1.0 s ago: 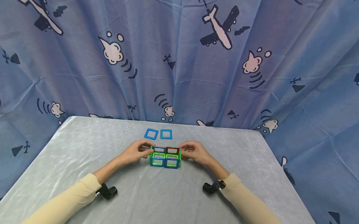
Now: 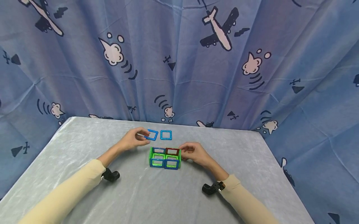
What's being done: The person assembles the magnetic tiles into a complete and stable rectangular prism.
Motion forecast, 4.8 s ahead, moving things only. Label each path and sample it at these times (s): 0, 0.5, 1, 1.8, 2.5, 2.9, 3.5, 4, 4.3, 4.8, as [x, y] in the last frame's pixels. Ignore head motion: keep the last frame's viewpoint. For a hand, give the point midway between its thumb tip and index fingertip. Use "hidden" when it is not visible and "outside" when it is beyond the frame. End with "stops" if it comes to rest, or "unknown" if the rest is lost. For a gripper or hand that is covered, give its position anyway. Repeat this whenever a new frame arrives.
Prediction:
light blue square magnetic tile: [151, 135] [151, 135] [151, 135] [147, 135] [146, 140] [149, 142] [158, 150] [159, 153] stops
left hand: [156, 138] [156, 136] [157, 139] [153, 139] [153, 145] [156, 147] [164, 155] [166, 159] [166, 159] [165, 155]

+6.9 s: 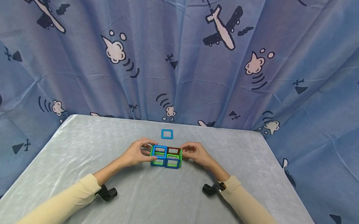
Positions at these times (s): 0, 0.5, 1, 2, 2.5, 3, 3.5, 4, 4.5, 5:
right hand: [186, 151] [186, 152] [186, 152] [186, 151] [188, 149] [186, 140] [179, 135] [174, 136] [175, 138] [177, 138]

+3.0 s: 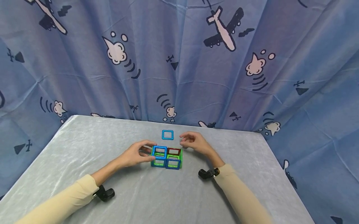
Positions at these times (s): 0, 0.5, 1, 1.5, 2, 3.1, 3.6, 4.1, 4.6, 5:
light blue square magnetic tile: [168, 134] [168, 134] [168, 134] [168, 134] [170, 134] [180, 141] [180, 145] [177, 150] [175, 153] [175, 153]
right hand: [187, 140] [179, 136] [175, 137] [176, 139] [178, 138] [189, 146] [189, 151] [186, 156] [183, 159] [183, 160]

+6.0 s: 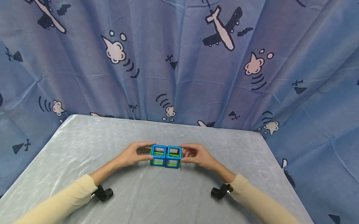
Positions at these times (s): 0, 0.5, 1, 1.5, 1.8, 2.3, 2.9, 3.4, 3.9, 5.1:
right hand: [187, 153] [186, 153] [186, 153] [185, 153] [185, 153] [185, 153] [185, 155] [183, 162] [182, 161] unknown

